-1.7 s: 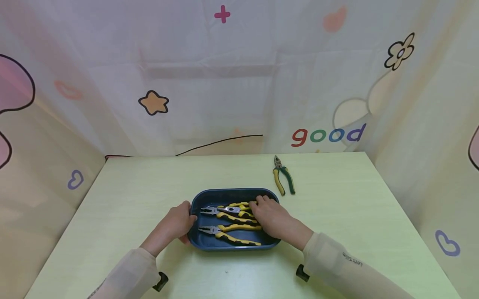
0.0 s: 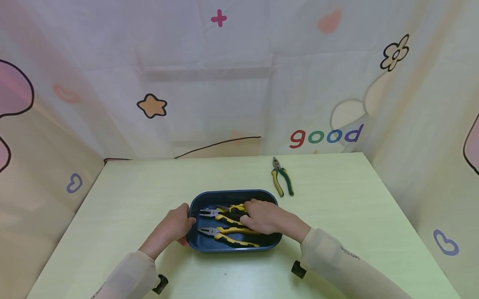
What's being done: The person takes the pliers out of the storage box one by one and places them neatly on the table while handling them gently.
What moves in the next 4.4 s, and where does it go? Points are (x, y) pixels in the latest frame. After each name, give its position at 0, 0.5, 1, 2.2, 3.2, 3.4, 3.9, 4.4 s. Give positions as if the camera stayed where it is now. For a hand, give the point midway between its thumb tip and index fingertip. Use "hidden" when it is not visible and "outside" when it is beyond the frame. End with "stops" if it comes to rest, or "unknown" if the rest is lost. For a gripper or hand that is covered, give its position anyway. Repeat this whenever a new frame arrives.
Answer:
yellow and black needle-nose pliers: (237, 210) (236, 209) (237, 209) (241, 208) (255, 192) (259, 189) (271, 181) (280, 177)
right hand: (246, 208) (242, 207) (243, 210) (247, 208) (259, 195) (263, 192) (273, 187) (280, 183)

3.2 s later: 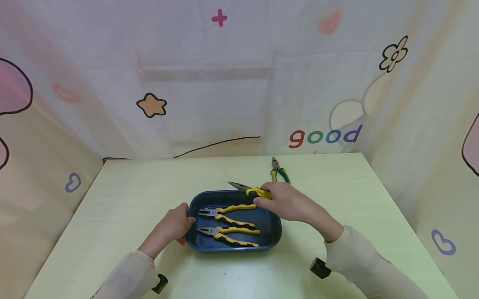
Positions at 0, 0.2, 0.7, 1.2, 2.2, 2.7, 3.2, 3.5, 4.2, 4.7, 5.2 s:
yellow and black needle-nose pliers: (254, 192) (259, 189) (271, 181) (280, 177) (302, 167) (311, 160) (319, 159) (320, 159) (317, 163) (314, 167) (309, 168)
right hand: (258, 194) (262, 192) (273, 187) (279, 183) (300, 174) (309, 168) (316, 165) (317, 166) (313, 170) (311, 172) (307, 173)

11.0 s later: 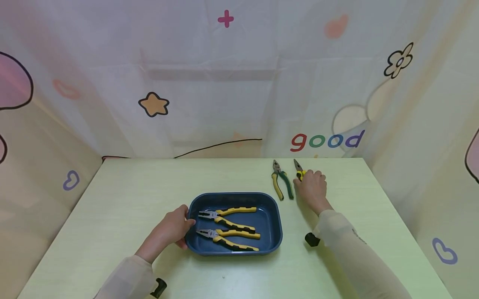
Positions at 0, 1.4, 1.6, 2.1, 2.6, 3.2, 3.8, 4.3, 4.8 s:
right hand: (300, 178) (296, 175) (291, 176) (274, 185) (258, 195) (240, 202) (236, 210) (239, 213) (241, 212)

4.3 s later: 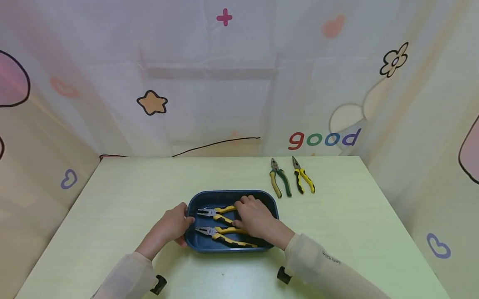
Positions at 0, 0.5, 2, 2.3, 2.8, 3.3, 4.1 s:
yellow and black combination pliers: (221, 214) (221, 214) (224, 212) (223, 211) (223, 212) (226, 213) (236, 208)

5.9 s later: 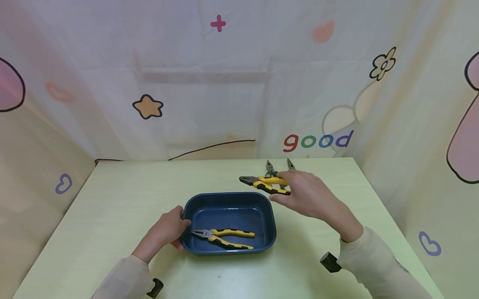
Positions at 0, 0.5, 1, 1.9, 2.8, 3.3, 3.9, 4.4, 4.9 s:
yellow and black combination pliers: (265, 184) (275, 176) (287, 171) (309, 164) (325, 160) (327, 161) (331, 163) (328, 166) (324, 168)
right hand: (275, 186) (284, 180) (294, 175) (313, 168) (326, 167) (327, 169) (329, 170) (328, 171) (321, 174)

